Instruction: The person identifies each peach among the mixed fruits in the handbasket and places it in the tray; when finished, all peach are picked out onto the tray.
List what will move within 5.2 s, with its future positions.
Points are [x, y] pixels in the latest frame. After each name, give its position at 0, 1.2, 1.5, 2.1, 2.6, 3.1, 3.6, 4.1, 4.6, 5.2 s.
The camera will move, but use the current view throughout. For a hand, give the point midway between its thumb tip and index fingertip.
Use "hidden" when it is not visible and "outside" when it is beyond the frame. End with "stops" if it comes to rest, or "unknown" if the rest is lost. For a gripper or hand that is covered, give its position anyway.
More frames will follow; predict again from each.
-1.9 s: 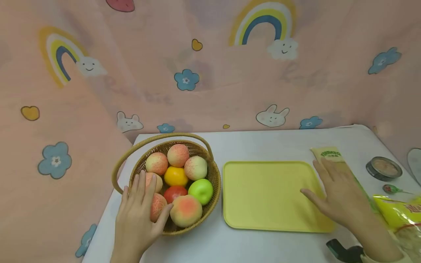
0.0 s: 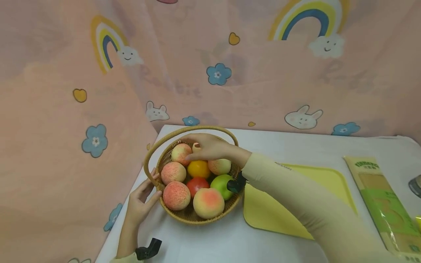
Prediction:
pink and cream peach: [181, 154] [181, 154] [181, 154] [181, 154] [180, 154] [180, 150] [177, 148] [181, 156] [210, 168] [267, 171]
right hand: [189, 148] [187, 148] [187, 148] [186, 151] [186, 152] [185, 151] [182, 148] [185, 157] [214, 168] [269, 172]

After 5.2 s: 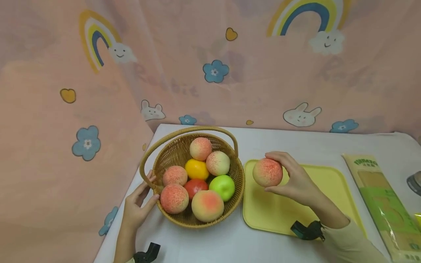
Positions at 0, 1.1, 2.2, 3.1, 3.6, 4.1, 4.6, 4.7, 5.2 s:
pink and cream peach: [267, 172] [265, 168] [265, 163] stops
right hand: [269, 173] [268, 167] [266, 165] [206, 160] [186, 160] [177, 168] [179, 175] stops

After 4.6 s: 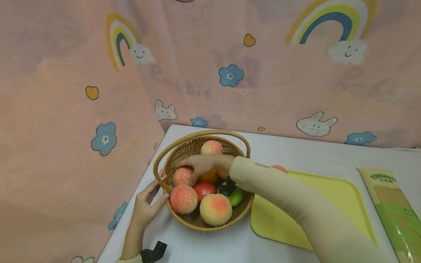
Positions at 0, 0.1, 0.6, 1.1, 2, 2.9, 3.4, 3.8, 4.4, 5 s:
oval speckled pink peach: [183, 178] [183, 178] [182, 175] [184, 166] [226, 177] [314, 180] [313, 182] [313, 182] stops
right hand: [189, 176] [189, 176] [188, 175] [189, 165] [231, 175] [317, 178] [317, 178] [317, 177] [327, 174] [306, 179]

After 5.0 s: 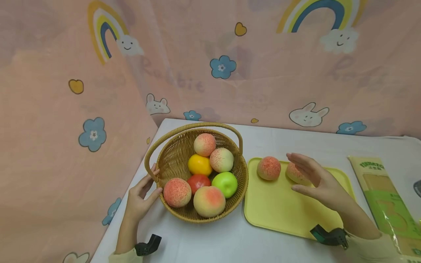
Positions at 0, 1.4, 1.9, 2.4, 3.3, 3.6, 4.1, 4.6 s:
reddish pink peach: [177, 192] [177, 192] [177, 192] [176, 190] [191, 172] [215, 169] [269, 173] [318, 175]
right hand: [296, 170] [187, 169] [183, 184] [182, 188] [197, 169] [223, 166] [277, 171] [325, 173]

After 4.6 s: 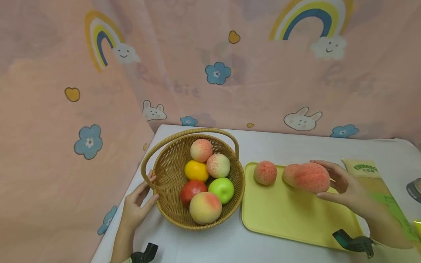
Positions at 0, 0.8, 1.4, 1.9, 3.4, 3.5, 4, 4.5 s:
reddish pink peach: [312, 178] [333, 181] [332, 183] stops
right hand: [320, 176] [339, 175] [339, 178] [343, 171] [210, 156] [205, 152] [201, 141] [202, 143]

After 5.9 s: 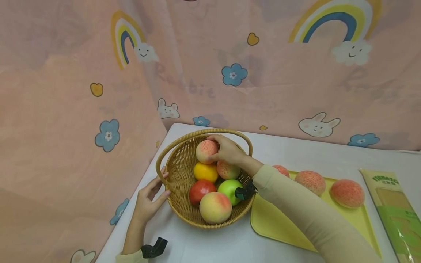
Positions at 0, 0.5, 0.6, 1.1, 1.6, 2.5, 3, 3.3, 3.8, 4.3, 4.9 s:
pink and cream peach: [207, 151] [204, 152] [203, 151] [205, 155] [240, 173] [283, 207] [279, 209] [279, 211] stops
right hand: [212, 148] [210, 148] [209, 147] [212, 154] [246, 172] [288, 205] [284, 208] [283, 209] [287, 203] [280, 193] [236, 192]

